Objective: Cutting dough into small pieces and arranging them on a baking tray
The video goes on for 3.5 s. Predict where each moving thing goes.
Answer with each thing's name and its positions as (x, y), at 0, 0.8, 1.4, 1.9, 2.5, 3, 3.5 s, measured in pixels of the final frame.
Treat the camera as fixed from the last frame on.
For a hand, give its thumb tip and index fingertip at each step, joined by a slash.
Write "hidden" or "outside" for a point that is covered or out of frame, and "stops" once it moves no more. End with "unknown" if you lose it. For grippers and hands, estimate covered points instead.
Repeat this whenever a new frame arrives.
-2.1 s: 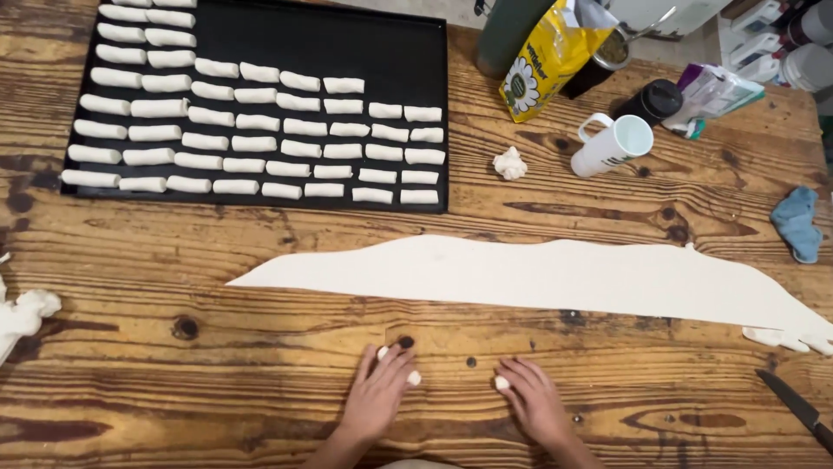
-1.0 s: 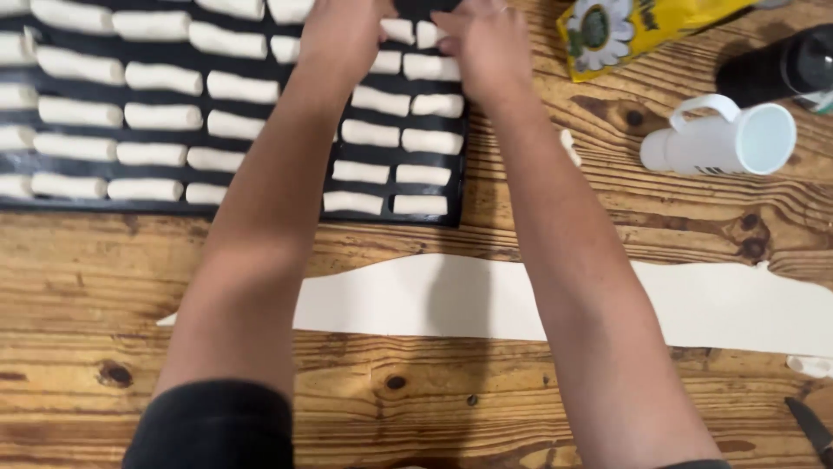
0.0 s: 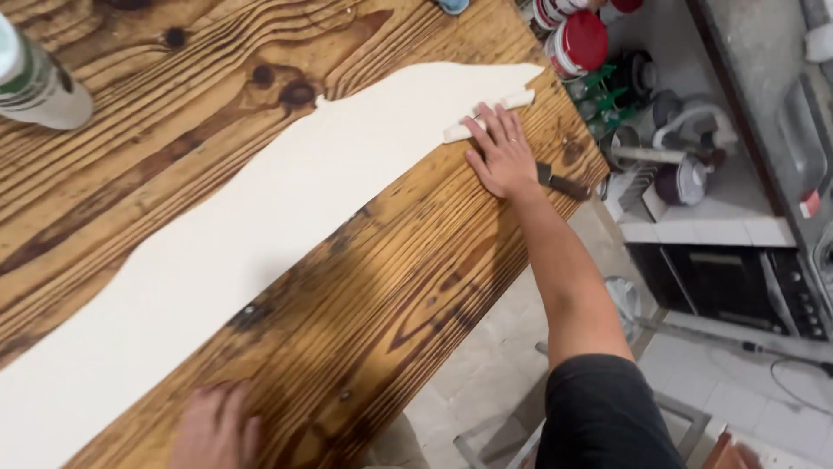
small dough roll: (462, 132) (280, 355) hidden hidden outside outside outside
small dough roll: (488, 117) (293, 340) (346, 350) (329, 316) (84, 413) outside outside
left hand: (259, 415)/(247, 380) (292, 370)/(273, 347) (227, 463)/(202, 434) (189, 453)/(147, 426) outside outside outside
right hand: (468, 153)/(465, 120) (295, 353)/(287, 326) (339, 345)/(323, 323) (311, 300)/(301, 261) (75, 430)/(88, 392) outside outside

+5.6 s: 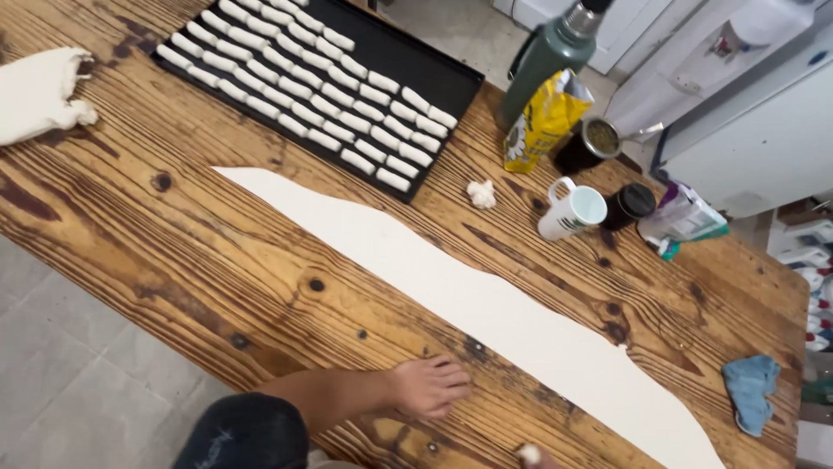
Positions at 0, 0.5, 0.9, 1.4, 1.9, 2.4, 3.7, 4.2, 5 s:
small dough roll: hidden hidden hidden (416, 204) (365, 47) (366, 54) stops
long flat dough strip: (482, 306) (482, 306) (482, 306) (482, 306) (482, 306) (482, 306) (458, 288) (474, 307) (486, 307)
left hand: (453, 410)/(470, 389) (322, 355)/(343, 335) (198, 204)/(199, 183) (181, 148)/(181, 129) (179, 147)/(178, 132) (182, 154)/(179, 139) (293, 188)/(295, 150) (332, 227)/(353, 204) (344, 239)/(363, 215)

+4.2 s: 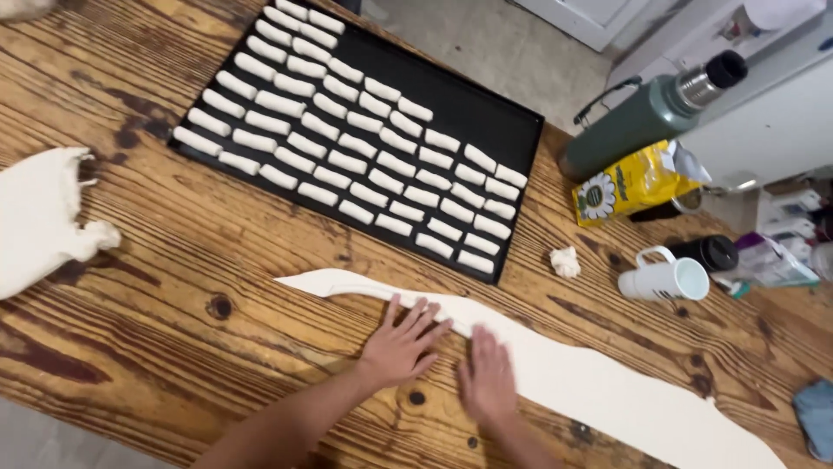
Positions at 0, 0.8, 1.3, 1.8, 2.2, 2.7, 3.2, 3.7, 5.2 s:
long flat dough strip: (560, 378) (570, 376) (546, 347) (576, 364) (581, 366) (604, 376) (578, 365) (581, 369) (597, 380)
left hand: (444, 357)/(452, 317) (439, 347)/(453, 316) (522, 411)/(544, 383) (570, 418)/(587, 384) (613, 441)/(634, 413) (644, 452)/(661, 416) (624, 442)/(645, 412) outside/(693, 452) outside
right hand: (460, 360)/(478, 328) (517, 373)/(535, 348) (580, 358)/(604, 337) (620, 414)/(627, 383) (624, 441)/(635, 407) (716, 418)/(728, 400) (691, 447)/(709, 428) (709, 453)/(725, 429) outside/(814, 452)

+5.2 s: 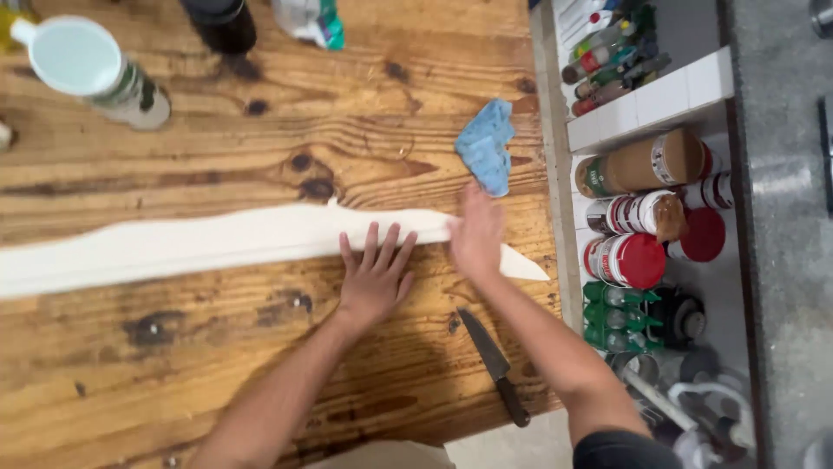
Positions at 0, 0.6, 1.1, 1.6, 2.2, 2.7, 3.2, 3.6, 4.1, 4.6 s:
long flat dough strip: (163, 248) (129, 246) (99, 255) (30, 270) outside outside (111, 255) (159, 251) (184, 247) (191, 246)
kitchen knife with dark handle: (495, 367) (495, 367) (495, 367) (233, 352) outside outside (110, 269) (337, 252) (539, 250) (546, 303)
left hand: (412, 275)/(414, 236) (362, 277)/(366, 242) outside outside outside outside outside (223, 298)/(211, 262) (462, 300)/(470, 268) (508, 272)/(517, 240)
right hand: (450, 224)/(469, 189) (500, 222)/(514, 197) unknown

